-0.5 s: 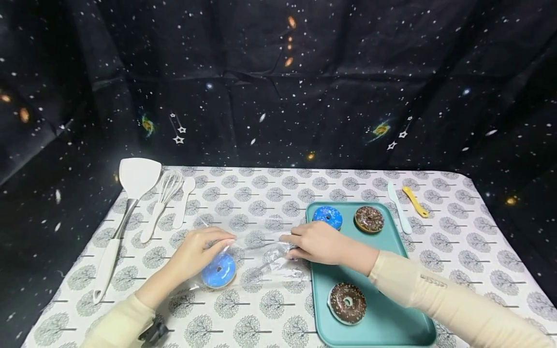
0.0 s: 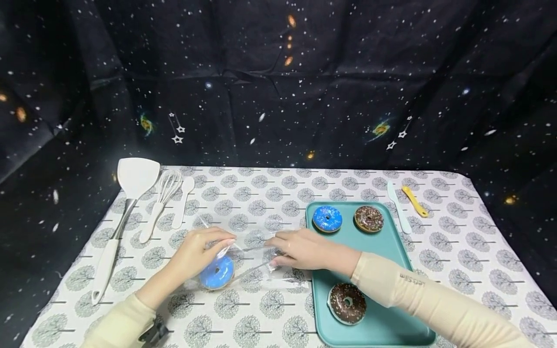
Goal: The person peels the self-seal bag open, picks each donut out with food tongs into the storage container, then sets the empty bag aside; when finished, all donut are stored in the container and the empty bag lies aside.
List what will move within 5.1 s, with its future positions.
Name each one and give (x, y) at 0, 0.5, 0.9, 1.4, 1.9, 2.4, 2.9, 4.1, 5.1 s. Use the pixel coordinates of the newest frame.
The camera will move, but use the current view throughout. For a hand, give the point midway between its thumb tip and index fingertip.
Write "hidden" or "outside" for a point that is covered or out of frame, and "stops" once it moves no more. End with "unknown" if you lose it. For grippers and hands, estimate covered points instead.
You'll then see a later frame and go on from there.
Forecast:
blue frosted donut: (217, 272) (217, 272) (215, 265) (213, 262) (216, 262) (217, 264) (253, 253) (379, 270) (397, 297)
metal food tongs: (257, 256) (250, 255) (249, 253) (248, 252) (249, 252) (251, 254) (290, 247) (434, 285) (458, 306)
clear self-seal plastic bag: (248, 255) (247, 253) (246, 250) (244, 247) (245, 248) (244, 248) (244, 252) (249, 256) (251, 267)
left hand: (233, 238) (231, 238) (231, 238) (229, 238) (230, 238) (228, 238) (225, 238) (227, 242) (231, 249)
right hand: (264, 251) (259, 252) (259, 251) (257, 250) (260, 253) (263, 253) (300, 249) (434, 292) (457, 306)

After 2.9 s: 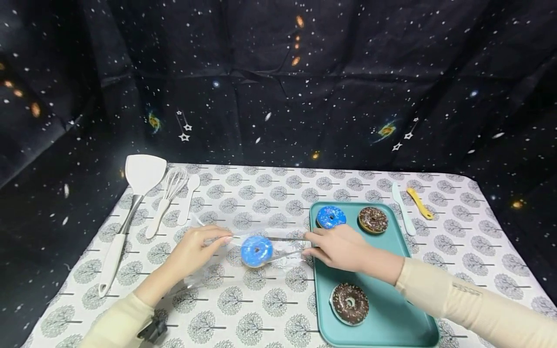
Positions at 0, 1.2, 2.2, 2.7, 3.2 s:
blue frosted donut: (257, 251) (382, 271) (401, 298) stops
metal food tongs: (294, 246) (438, 287) (462, 309) (473, 259) (459, 277)
clear self-seal plastic bag: (248, 249) (253, 253) (254, 265) stops
left hand: (230, 236) (232, 239) (235, 246) (226, 242) (223, 241)
right hand: (304, 248) (438, 294) (461, 309) (476, 267) (454, 276)

